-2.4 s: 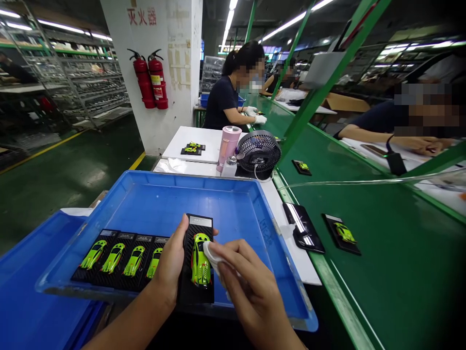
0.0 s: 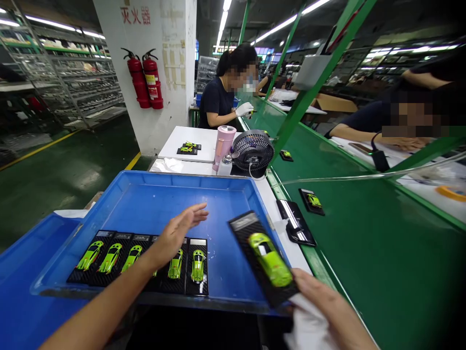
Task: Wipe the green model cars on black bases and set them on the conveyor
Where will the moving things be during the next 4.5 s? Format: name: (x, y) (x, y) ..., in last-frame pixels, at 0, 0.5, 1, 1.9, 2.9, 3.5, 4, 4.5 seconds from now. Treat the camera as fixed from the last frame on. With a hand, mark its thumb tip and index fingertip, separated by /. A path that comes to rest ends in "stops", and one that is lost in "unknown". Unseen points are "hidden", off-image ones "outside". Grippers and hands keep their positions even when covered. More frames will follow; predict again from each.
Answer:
green model car on black base: (265, 259) (361, 253) stops
green model car on black base: (197, 266) (197, 266) (213, 262) (206, 237) (193, 241) (202, 251) stops
white wiping cloth: (309, 323) (318, 282) (326, 250) (229, 159) (232, 248) (203, 256) (223, 277) (218, 267)
left hand: (195, 212)/(209, 204) (190, 275)/(219, 242) (207, 250)/(233, 233) (196, 240)/(215, 224) (176, 203)/(186, 193) (185, 215)/(204, 208) (187, 213)/(201, 207) (188, 212)/(197, 205)

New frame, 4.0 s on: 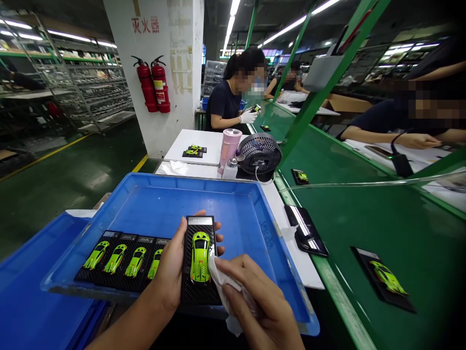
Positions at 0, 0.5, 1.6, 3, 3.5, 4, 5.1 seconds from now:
green model car on black base: (200, 259) (202, 259) (203, 252) (401, 283) stops
green model car on black base: (179, 268) (179, 268) (179, 268) (179, 268) (179, 268) (204, 258) (201, 228)
white wiping cloth: (224, 287) (219, 275) (212, 261) hidden hidden hidden (235, 162)
left hand: (190, 217)/(204, 212) (190, 217)/(200, 210) (192, 222)/(201, 228) (169, 255)/(183, 221) (169, 277)/(202, 239) (192, 258)/(217, 234) (198, 229)/(196, 191)

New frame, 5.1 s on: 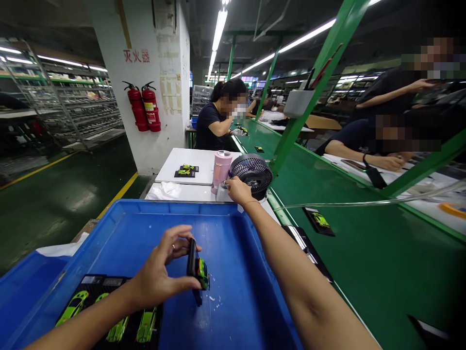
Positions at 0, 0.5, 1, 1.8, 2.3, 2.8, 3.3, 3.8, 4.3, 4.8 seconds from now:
green model car on black base: (199, 272) (177, 316) outside (207, 348) (206, 341) (201, 341) (193, 307) (189, 314) (188, 311) (178, 314)
white wiping cloth: (228, 185) (255, 264) (219, 343) outside outside outside outside (242, 320) outside outside
left hand: (196, 279)/(192, 229) (161, 252)/(179, 242) (183, 278)/(205, 260) (184, 267)/(208, 262) (184, 267)/(202, 260) (183, 267)/(194, 256) (168, 256)/(183, 246) (158, 259)/(177, 246) (152, 262)/(172, 247) (138, 272)/(160, 250)
right hand: (224, 187)/(227, 182) (249, 242)/(238, 230) outside/(217, 342) outside outside outside outside (252, 345)/(230, 317) outside outside

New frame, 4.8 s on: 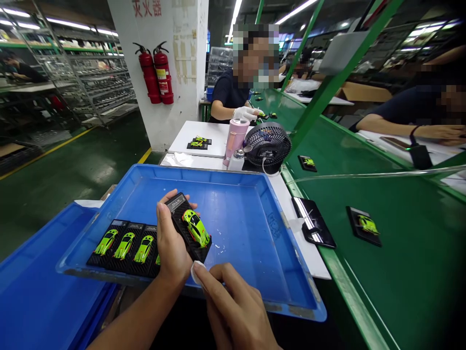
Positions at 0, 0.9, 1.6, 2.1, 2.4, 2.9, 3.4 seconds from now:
green model car on black base: (192, 228) (200, 235) (209, 241) (211, 251) (213, 256) (213, 261) (210, 259)
white wiping cloth: (197, 271) (239, 290) (240, 294) (243, 300) (241, 307) (238, 309) (238, 311)
left hand: (160, 203)/(176, 193) (182, 210)/(193, 205) (198, 223)/(208, 225) (192, 208)/(218, 213) (191, 210)/(221, 216) stops
right hand: (215, 293)/(196, 264) (245, 274)/(233, 255) (241, 271)/(230, 254) (231, 271)/(225, 266) (223, 276)/(219, 281) (225, 276)/(220, 287) (224, 278)/(220, 288)

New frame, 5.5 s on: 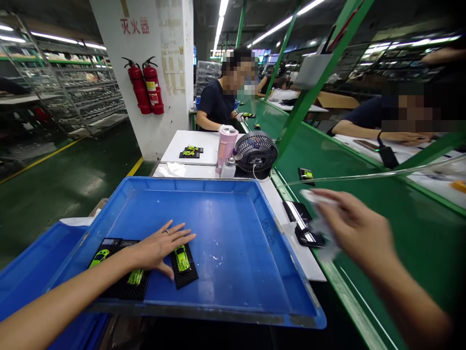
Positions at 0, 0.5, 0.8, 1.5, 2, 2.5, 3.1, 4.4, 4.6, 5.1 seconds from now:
green model car on black base: (183, 262) (188, 258) (190, 241) (197, 252) (208, 268) (202, 262) (204, 261) (198, 252) (199, 254) (193, 248)
white wiping cloth: (320, 222) (235, 166) (234, 166) (238, 267) (223, 278) (242, 295) (246, 295) (240, 286) (216, 290) (240, 272)
left hand: (174, 276)/(196, 235) (174, 255)/(196, 236) (182, 251)/(198, 220) (177, 216)/(198, 209) (190, 234)/(209, 224) (185, 226)/(209, 224) (186, 225)/(208, 224) (185, 224)/(198, 221) (186, 224)/(197, 219) (178, 222)/(190, 215)
right hand: (299, 190)/(296, 187) (232, 161)/(234, 157) (231, 164)/(233, 160) (240, 264)/(226, 243) (233, 291)/(217, 265) (244, 290)/(234, 269) (245, 295)/(231, 275) (240, 280)/(229, 261) (231, 297)/(209, 280) (248, 279)/(230, 262)

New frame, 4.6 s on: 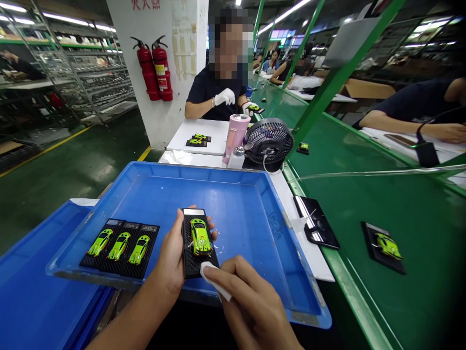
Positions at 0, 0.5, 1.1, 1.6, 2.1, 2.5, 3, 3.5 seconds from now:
green model car on black base: (199, 240) (192, 234) (197, 234) (197, 244) (202, 260) (203, 273) (194, 304) (183, 290)
white wiping cloth: (213, 276) (239, 261) (225, 272) (240, 278) (208, 268) (213, 264) (225, 259) (249, 288)
left hand: (186, 209)/(198, 205) (178, 206)/(191, 201) (188, 218)/(196, 223) (188, 210)/(211, 216) (193, 220)/(220, 229) (198, 225)/(220, 235) (209, 239)/(239, 291) (200, 233)/(226, 289)
right hand: (227, 285)/(205, 265) (248, 269)/(229, 250) (230, 274)/(218, 248) (247, 279)/(234, 255) (226, 281)/(207, 256) (236, 276)/(214, 254) (241, 267)/(214, 258) (250, 269)/(229, 276)

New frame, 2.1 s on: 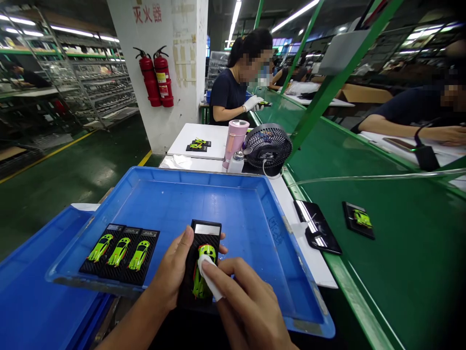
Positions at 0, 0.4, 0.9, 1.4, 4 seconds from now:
green model car on black base: (202, 266) (204, 280) (195, 312) (184, 297) hidden
green model car on black base: (139, 255) (139, 255) (139, 255) (139, 255) (164, 250)
white wiping cloth: (209, 274) (214, 270) (226, 265) (250, 295) hidden
left hand: (194, 225)/(221, 235) (198, 231)/(221, 241) (210, 245)/(240, 298) (200, 239)/(227, 296) (161, 256)/(168, 229)
right hand: (227, 288)/(207, 262) (236, 283)/(214, 260) (241, 274)/(215, 264) (250, 276)/(230, 283) unknown

